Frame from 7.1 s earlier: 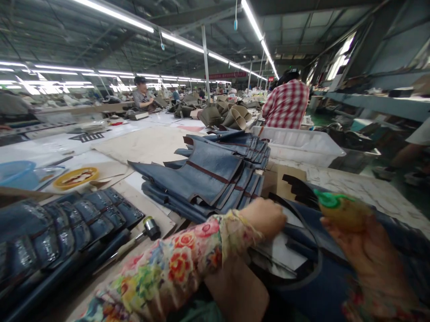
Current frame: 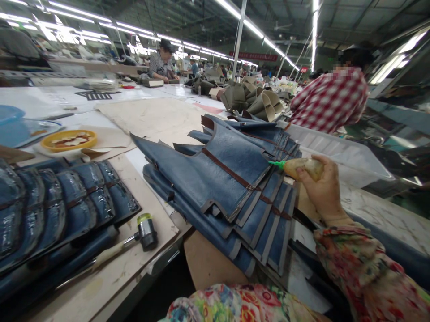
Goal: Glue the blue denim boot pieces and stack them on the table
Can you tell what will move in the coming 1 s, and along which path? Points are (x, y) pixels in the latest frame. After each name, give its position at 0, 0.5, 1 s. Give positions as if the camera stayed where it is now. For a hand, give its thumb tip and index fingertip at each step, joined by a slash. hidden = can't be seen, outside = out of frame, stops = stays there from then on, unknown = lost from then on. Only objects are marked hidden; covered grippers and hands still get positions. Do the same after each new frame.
glue bottle with green nozzle: (300, 168) (309, 188) hidden
right hand: (299, 169)/(311, 157) (324, 179)/(315, 178) unknown

